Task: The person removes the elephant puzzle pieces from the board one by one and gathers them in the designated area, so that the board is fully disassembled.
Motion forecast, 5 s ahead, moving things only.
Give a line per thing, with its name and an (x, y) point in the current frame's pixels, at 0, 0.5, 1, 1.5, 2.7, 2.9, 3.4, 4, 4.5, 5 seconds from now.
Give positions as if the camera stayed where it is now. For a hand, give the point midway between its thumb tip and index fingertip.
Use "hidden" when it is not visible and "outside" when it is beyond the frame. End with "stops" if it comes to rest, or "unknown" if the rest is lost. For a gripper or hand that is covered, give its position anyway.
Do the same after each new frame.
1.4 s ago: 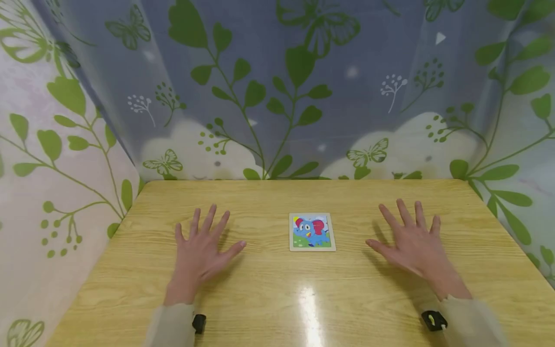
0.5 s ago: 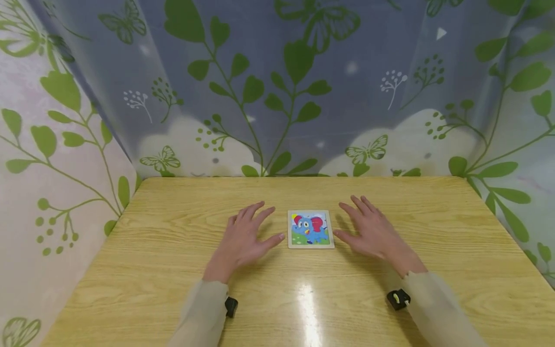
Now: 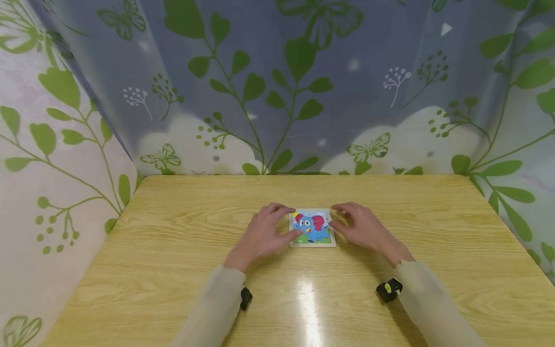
white and red corner puzzle piece: (322, 217) (322, 217) (322, 217) (322, 217) (322, 215) (323, 213) (336, 213) (357, 209) (366, 207) (370, 204)
left hand: (297, 219) (309, 217) (312, 218) stops
right hand: (329, 214) (326, 211) (325, 213) (323, 212) (324, 211) (326, 210) (337, 208) (357, 204) (366, 202) (368, 201)

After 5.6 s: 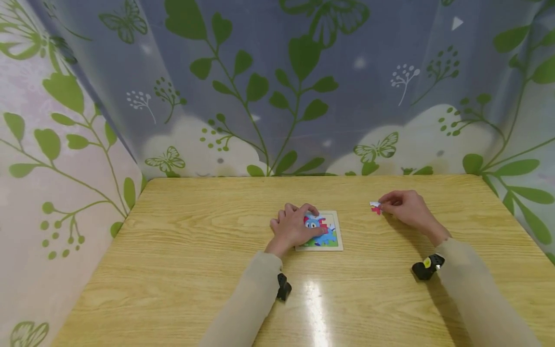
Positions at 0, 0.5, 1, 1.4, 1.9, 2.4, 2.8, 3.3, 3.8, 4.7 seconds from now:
right hand: (374, 203) (374, 202) (365, 207) (352, 214) (338, 219) (331, 225) stops

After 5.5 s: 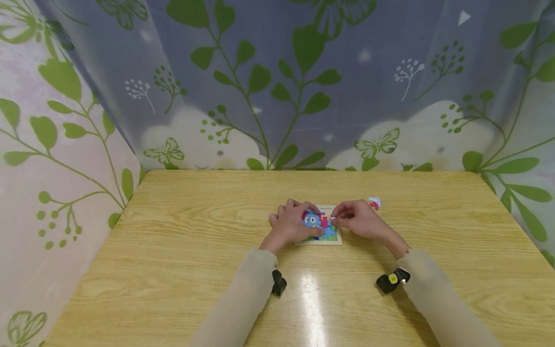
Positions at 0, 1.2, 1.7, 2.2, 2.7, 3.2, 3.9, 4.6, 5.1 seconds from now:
red, blue and white edge puzzle piece: (328, 222) (360, 222) (377, 219) (387, 213) (391, 208) (392, 204) stops
right hand: (331, 218) (362, 216) (377, 213) (387, 207) (391, 202) (389, 198) (389, 196) (366, 208) (349, 220)

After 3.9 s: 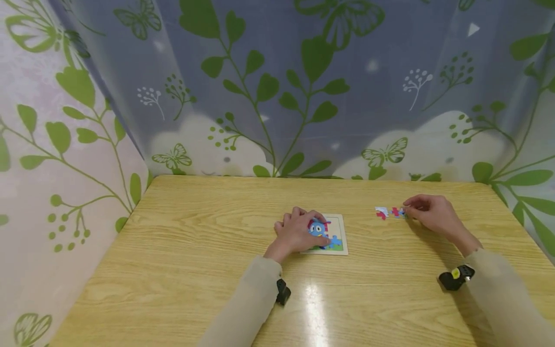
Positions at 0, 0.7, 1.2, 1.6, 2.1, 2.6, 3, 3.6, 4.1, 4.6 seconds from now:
right hand: (396, 205) (373, 217) (356, 229) (347, 234) (338, 238) stops

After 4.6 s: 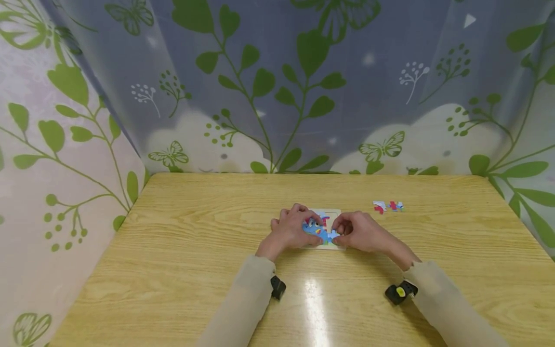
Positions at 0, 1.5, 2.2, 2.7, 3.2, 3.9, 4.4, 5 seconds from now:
blue and green corner puzzle piece: (334, 236) (333, 237) (353, 234) (371, 233) (390, 231) (417, 224) (419, 216) (416, 208)
right hand: (331, 233) (333, 231) (351, 227) (368, 225) (385, 221) (411, 215) (412, 207) (409, 201)

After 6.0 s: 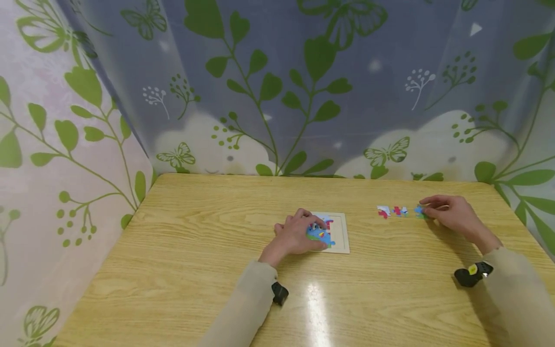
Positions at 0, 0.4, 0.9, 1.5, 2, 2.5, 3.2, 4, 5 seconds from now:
right hand: (413, 204) (407, 206) (376, 210) (347, 217) (335, 219) (330, 221) (329, 222) (326, 218) (326, 218)

